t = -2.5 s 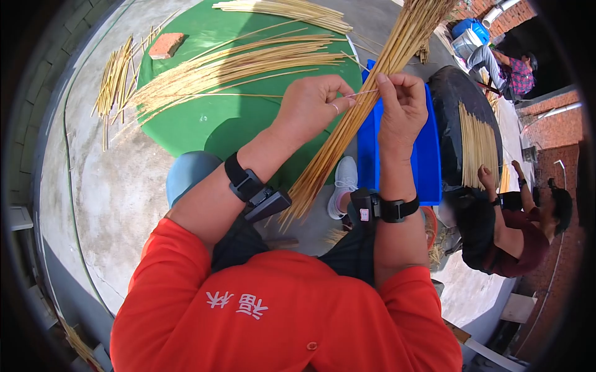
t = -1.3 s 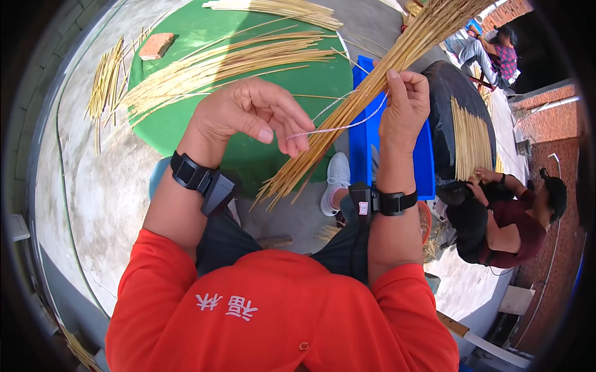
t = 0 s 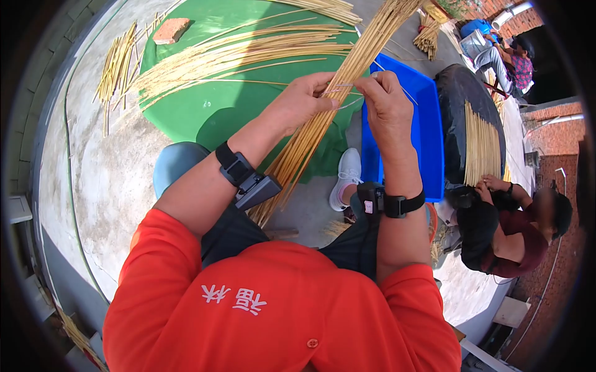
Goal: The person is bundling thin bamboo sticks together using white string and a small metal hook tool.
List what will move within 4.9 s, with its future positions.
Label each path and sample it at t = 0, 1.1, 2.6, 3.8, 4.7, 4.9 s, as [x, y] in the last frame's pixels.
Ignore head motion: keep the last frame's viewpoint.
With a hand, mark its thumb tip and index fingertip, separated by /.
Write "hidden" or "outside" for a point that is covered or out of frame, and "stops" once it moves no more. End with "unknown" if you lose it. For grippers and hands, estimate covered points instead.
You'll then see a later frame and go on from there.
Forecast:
bundle of bamboo sticks: [339, 88] [336, 92] [339, 92] [310, 82] [306, 82] [305, 83]
white string: [346, 104] [343, 115] [348, 90] [379, 83] [393, 89] [393, 90]
left hand: [339, 100]/[346, 77] [331, 86]/[342, 81] [341, 86]/[348, 81] [315, 70]/[319, 74] [315, 73]/[318, 74] [315, 76]/[316, 75]
right hand: [366, 89]/[358, 80] [358, 98]/[355, 92] [386, 73]/[381, 74] [464, 103]/[458, 102] [487, 122]/[481, 116] [490, 124]/[484, 119]

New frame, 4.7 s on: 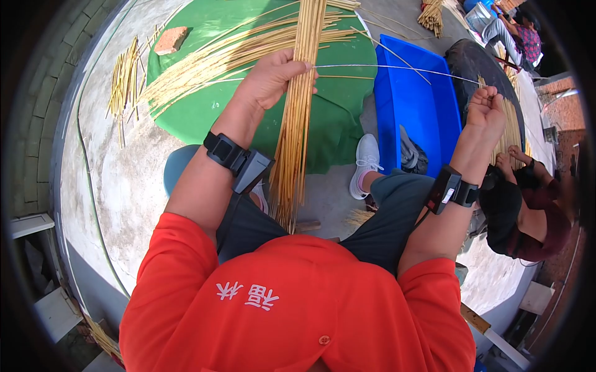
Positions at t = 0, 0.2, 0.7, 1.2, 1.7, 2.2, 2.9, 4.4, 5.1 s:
bundle of bamboo sticks: [303, 71] [301, 72] [293, 70] [292, 63] [288, 65] [287, 63] [277, 55] [295, 61] [227, 38]
white string: [399, 68] [398, 69] [395, 68] [394, 63] [393, 58] [394, 62] [390, 55] [348, 113] [330, 76]
small metal hook tool: hidden hidden hidden hidden hidden hidden [501, 94] hidden [454, 58]
left hand: [310, 60]/[314, 61] [310, 63]/[312, 62] [304, 63]/[305, 57] [293, 49]/[302, 46] [296, 56]/[302, 41] [300, 59]/[299, 43] [281, 42]/[285, 29] [292, 33]/[310, 32] [217, 15]/[214, 10]
right hand: [500, 94]/[493, 88] [503, 96]/[496, 90] [512, 100]/[508, 98] [502, 93]/[498, 89] [501, 88]/[496, 86] [505, 94]/[500, 92] [513, 94]/[513, 95] [421, 56]/[419, 55] [446, 66]/[441, 64]

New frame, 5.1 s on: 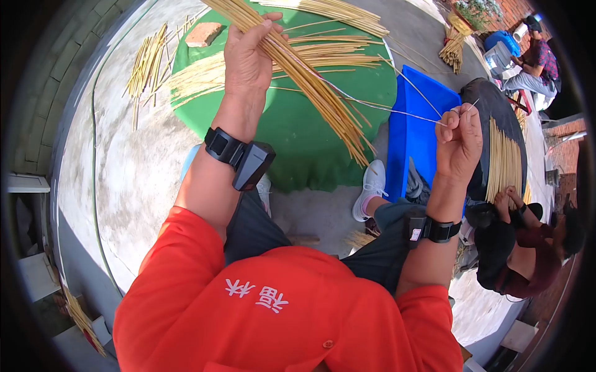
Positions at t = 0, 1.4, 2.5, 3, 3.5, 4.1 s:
bundle of bamboo sticks: [276, 46] [306, 131] [352, 95] [362, 103] [364, 103] [368, 101]
white string: [363, 102] [364, 128] [390, 162] [372, 143] [384, 138] [388, 126]
small metal hook tool: [474, 104] [426, 86] [453, 88] hidden hidden hidden
left hand: [271, 21]/[267, 16] [309, 139]/[306, 123] [364, 99]/[367, 90] [374, 105]/[380, 92] [368, 96]/[382, 93] [372, 92]/[385, 90]
right hand: [466, 110]/[462, 108] [420, 92]/[418, 92] [444, 92]/[440, 94] [379, 102]/[386, 105] [382, 99]/[390, 102] [387, 100]/[395, 102]

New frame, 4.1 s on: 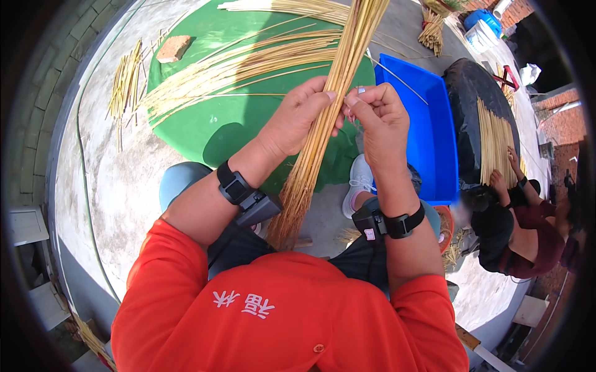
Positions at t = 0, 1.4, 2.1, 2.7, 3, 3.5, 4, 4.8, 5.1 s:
bundle of bamboo sticks: [332, 100] [346, 103] [344, 107] [326, 98] [326, 99] [334, 100] [330, 98] stops
white string: [355, 126] [364, 123] [371, 124] [343, 108] [365, 148] [367, 142] [368, 140] [366, 144] [378, 159]
left hand: [334, 91]/[350, 86] [354, 107]/[355, 106] [349, 99]/[359, 101] [330, 87]/[343, 86] [335, 104]/[344, 88] [344, 99]/[348, 94] [340, 97]/[347, 89] [342, 97]/[346, 89] [338, 97]/[343, 85]
right hand: [351, 97]/[361, 98] [373, 75]/[379, 80] [377, 75]/[382, 79] [348, 110]/[350, 108] [349, 102]/[348, 108] [357, 96]/[354, 104] [355, 97]/[351, 105] [354, 98]/[351, 105] [355, 100]/[351, 98]

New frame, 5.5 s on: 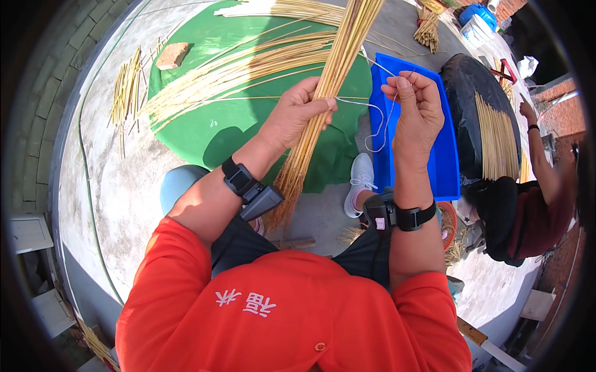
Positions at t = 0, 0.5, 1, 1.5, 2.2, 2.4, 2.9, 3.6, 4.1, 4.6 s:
white string: [377, 135] [341, 100] [336, 135] [341, 135] [339, 136] [337, 140] [339, 135] [344, 138] [346, 137] [347, 142]
small metal hook tool: [412, 73] [373, 81] [337, 92] [343, 84] hidden hidden hidden hidden hidden hidden
right hand: [398, 77]/[397, 70] [349, 94]/[348, 94] [342, 99]/[339, 99] [350, 94]/[343, 93] [352, 89]/[349, 92] [350, 93]/[346, 94] [347, 105]/[346, 103] [348, 109]/[348, 105] [350, 112]/[348, 108] [348, 113]/[347, 113]

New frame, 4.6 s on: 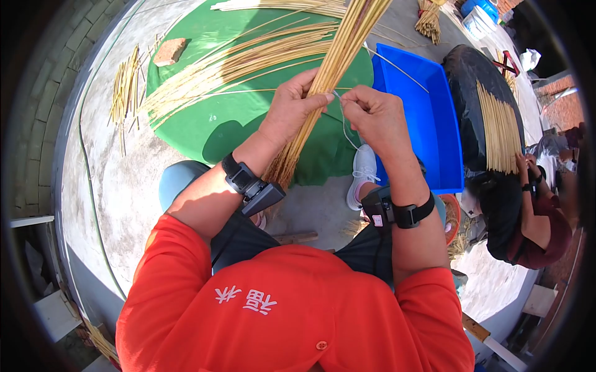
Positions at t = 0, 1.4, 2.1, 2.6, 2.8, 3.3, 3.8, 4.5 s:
bundle of bamboo sticks: [320, 91] [318, 88] [321, 89] [320, 92] [327, 91] [318, 95] [317, 91] [344, 90]
white string: [346, 132] [340, 126] [353, 122] [408, 119] [361, 41] [356, 28] [372, 90] [349, 115]
small metal hook tool: hidden hidden [366, 61] hidden hidden [492, 52] [464, 67] hidden
left hand: [332, 94]/[333, 70] [322, 85]/[330, 80] [326, 84]/[334, 77] [338, 107]/[330, 67] [346, 101]/[335, 68] [309, 83]/[321, 93] [302, 71]/[316, 74] [330, 70]/[345, 67]
right hand: [346, 102]/[345, 102] [343, 97]/[342, 100] [370, 68]/[368, 65] unknown

